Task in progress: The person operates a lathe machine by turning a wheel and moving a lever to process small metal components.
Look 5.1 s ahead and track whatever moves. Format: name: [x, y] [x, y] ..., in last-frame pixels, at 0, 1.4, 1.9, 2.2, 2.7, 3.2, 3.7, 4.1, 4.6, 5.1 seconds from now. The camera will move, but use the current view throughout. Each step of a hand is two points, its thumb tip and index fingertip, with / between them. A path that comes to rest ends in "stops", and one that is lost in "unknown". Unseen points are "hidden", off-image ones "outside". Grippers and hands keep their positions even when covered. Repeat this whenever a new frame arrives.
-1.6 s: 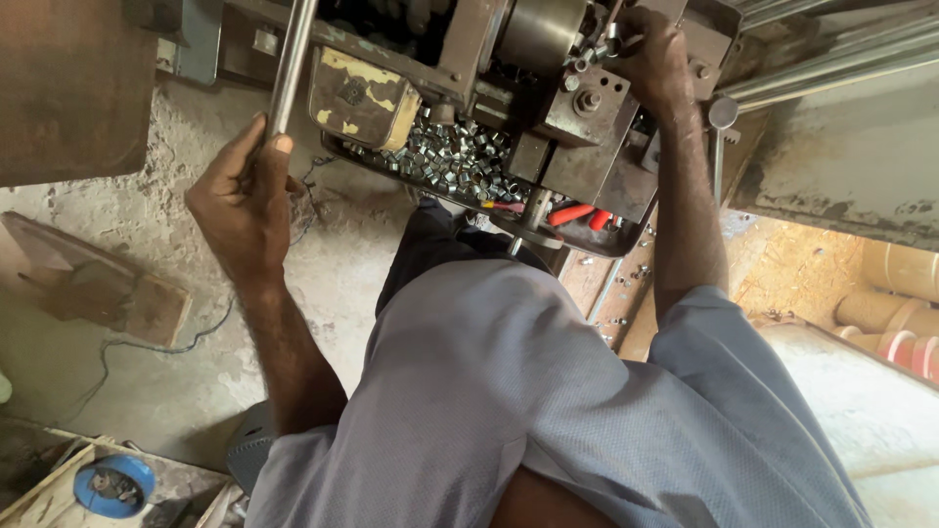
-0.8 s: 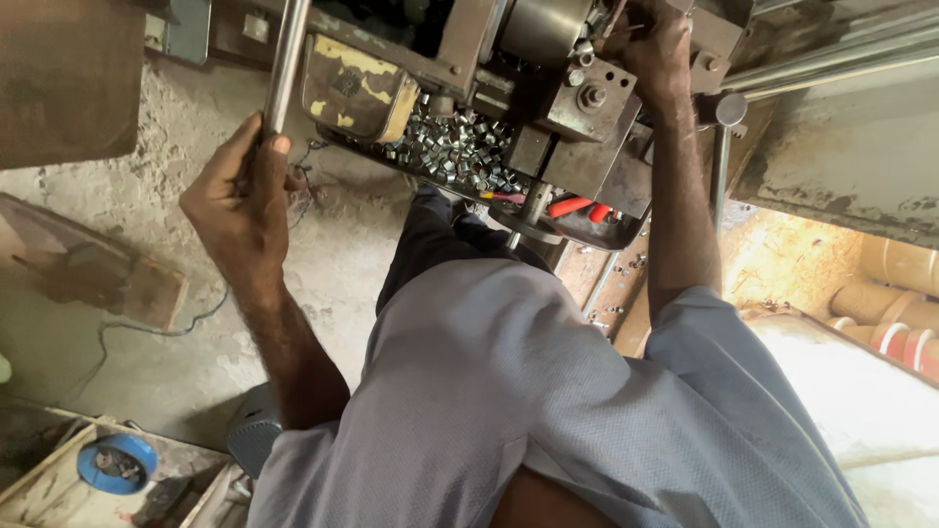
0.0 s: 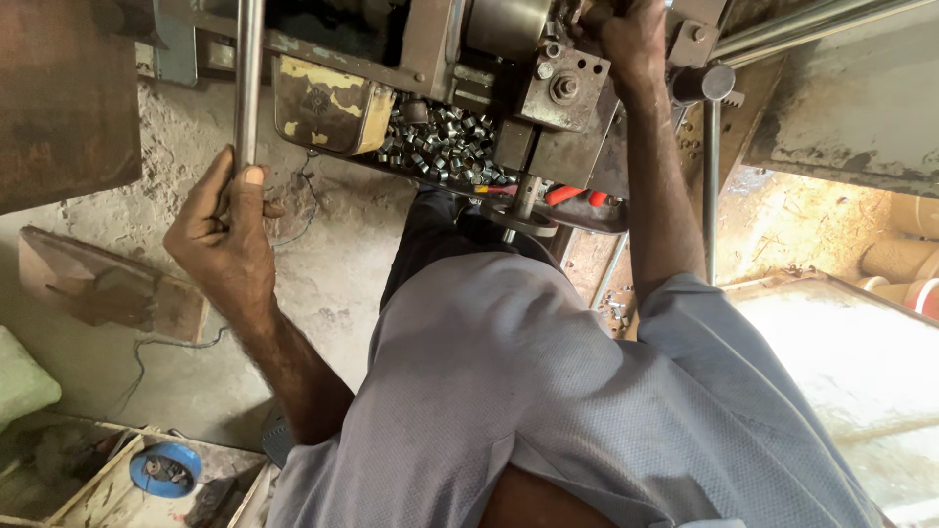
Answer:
long shiny steel lever: [248, 73] [251, 78] [254, 71] [253, 70] [248, 70] [246, 64] [242, 65] [237, 77] [234, 94] [238, 83]
round metal handwheel: [518, 220] [518, 220] [518, 220] [518, 220] [518, 220] [518, 220] [518, 220] [518, 220] [486, 222] [489, 218]
left hand: [252, 175]/[226, 152] [255, 179]/[228, 157] [252, 180]/[224, 154] [253, 182]/[225, 157] [248, 180]/[222, 156] [247, 181]/[226, 158] [246, 180]/[222, 155] [242, 181]/[219, 158] [231, 168]/[217, 151] [269, 176]/[235, 137]
right hand: [597, 20]/[588, 6] [626, 12]/[619, 17] unknown

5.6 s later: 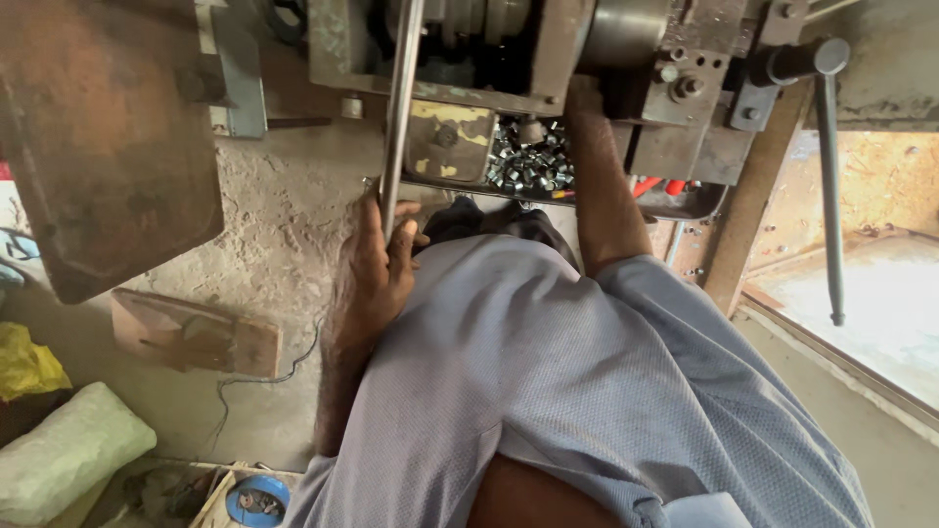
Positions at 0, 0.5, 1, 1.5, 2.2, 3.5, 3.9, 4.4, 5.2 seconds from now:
long shiny steel lever: [401, 103] [394, 99] [381, 112] [374, 115] [314, 116] [275, 38] [250, 51] [239, 44] [246, 51]
round metal handwheel: [646, 219] [646, 219] [646, 219] [646, 219] [660, 213] [624, 182] [621, 185] [614, 186] [632, 164]
left hand: [410, 220]/[392, 186] [398, 219]/[386, 181] [398, 245]/[385, 176] [361, 235]/[384, 195] [238, 235]/[209, 221] [162, 206]/[108, 204] [104, 218]/[71, 204] [100, 206]/[57, 206] [104, 214]/[66, 205]
right hand: [563, 86]/[567, 63] [563, 83]/[565, 72] [546, 265]/[550, 262] [603, 270]/[612, 261] [570, 217]/[571, 205] [547, 211]/[555, 217] [534, 217]/[531, 232] [579, 238]/[576, 231] [577, 238]/[563, 248]

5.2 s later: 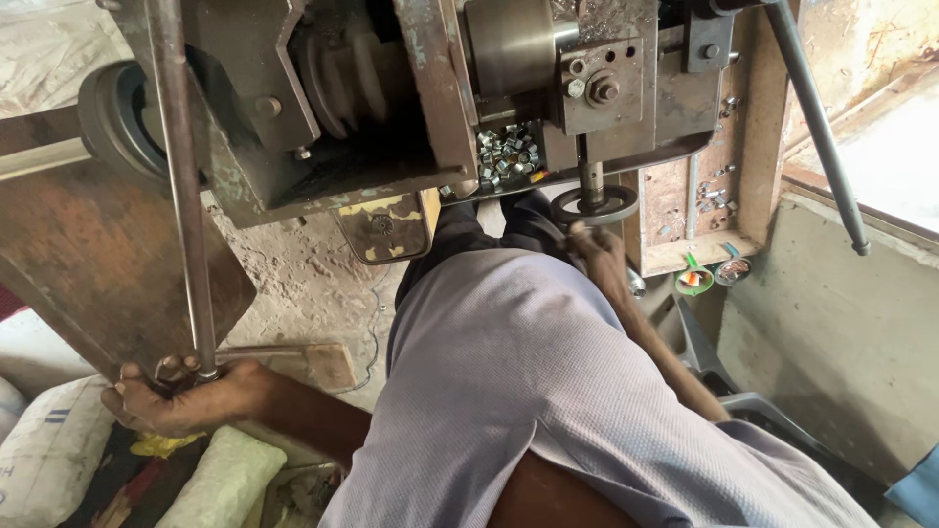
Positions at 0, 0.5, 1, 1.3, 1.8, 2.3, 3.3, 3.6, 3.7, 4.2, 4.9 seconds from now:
long shiny steel lever: [185, 176] [182, 178] [178, 184] [178, 188] [176, 193] [180, 197] [185, 197] stops
left hand: [128, 391]/[100, 384] [127, 393]/[102, 388] [126, 391]/[101, 392] [124, 392]/[100, 392] [124, 401]/[102, 392] [127, 390]/[102, 384] [109, 410]/[110, 387] [113, 409]/[102, 392] [118, 409]/[102, 395] [117, 414]/[104, 397] [125, 409]/[106, 391]
right hand: [580, 227]/[568, 236] [660, 207]/[613, 232] [668, 206]/[628, 238] [670, 205]/[632, 237] [587, 217]/[579, 238] [570, 232]/[566, 235] [579, 236]/[574, 238] [583, 208]/[585, 197] [564, 238]/[561, 236] [663, 201]/[629, 234] [573, 220]/[575, 225]

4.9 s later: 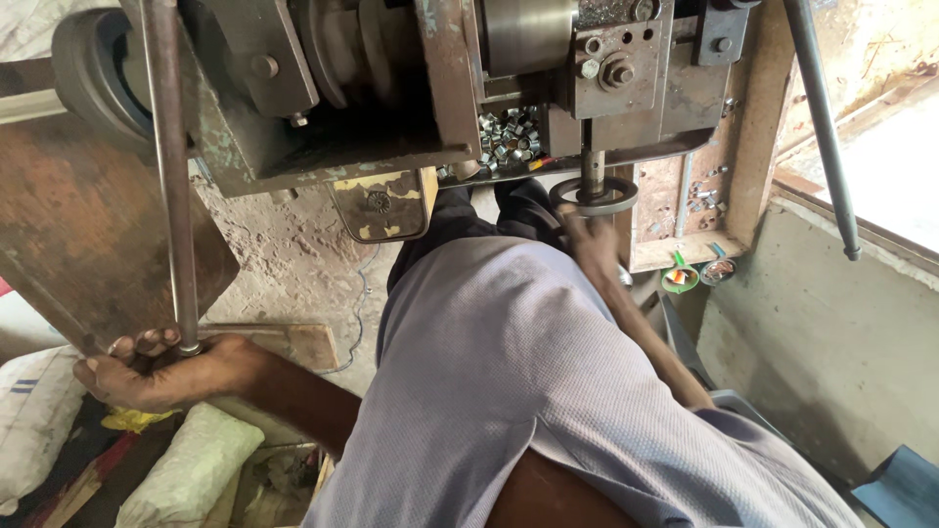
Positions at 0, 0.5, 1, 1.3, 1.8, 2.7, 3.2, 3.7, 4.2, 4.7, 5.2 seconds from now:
left hand: [100, 375]/[79, 356] [114, 374]/[97, 352] [93, 378]/[82, 353] [92, 381]/[75, 356] [102, 378]/[79, 358] [104, 378]/[82, 356] [131, 385]/[106, 365] [91, 382]/[85, 356] [91, 374]/[86, 353] [93, 378]/[79, 357] [101, 380]/[88, 354]
right hand: [572, 207]/[573, 212] [561, 223]/[560, 230] [562, 215]/[562, 215] [574, 207]/[569, 207] [664, 188]/[622, 216] [612, 205]/[602, 208] [589, 199]/[583, 194] [568, 210]/[565, 201] [663, 188]/[625, 216] [653, 191]/[616, 226] [611, 223]/[600, 225]

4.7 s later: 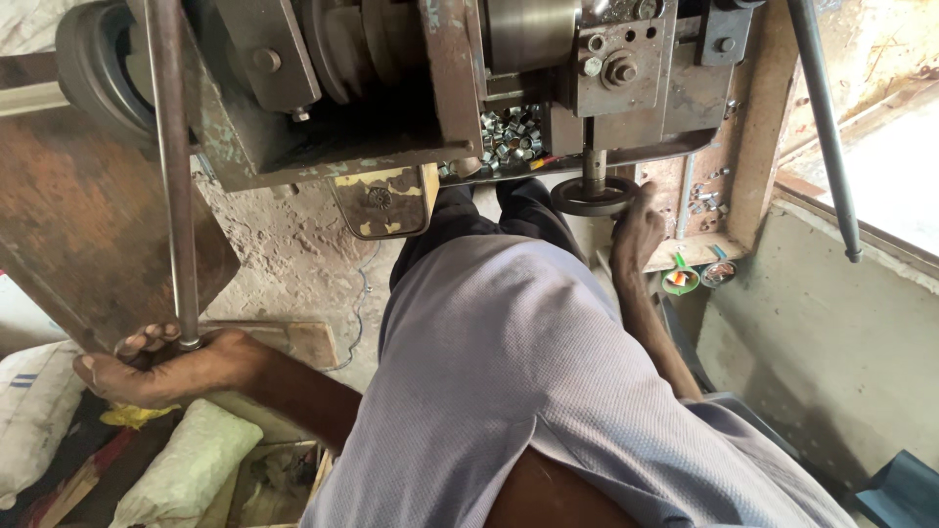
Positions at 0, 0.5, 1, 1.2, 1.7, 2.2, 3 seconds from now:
left hand: [94, 372]/[81, 351] [102, 374]/[89, 348] [100, 376]/[100, 350] [95, 373]/[93, 347] [98, 372]/[87, 348] [100, 378]/[88, 350] [128, 388]/[108, 352]
right hand: [656, 190]/[619, 225] [614, 222]/[602, 223] [563, 206]/[563, 204] [606, 222]/[591, 223] [645, 193]/[612, 199] [669, 184]/[631, 225] [564, 223]/[561, 217]

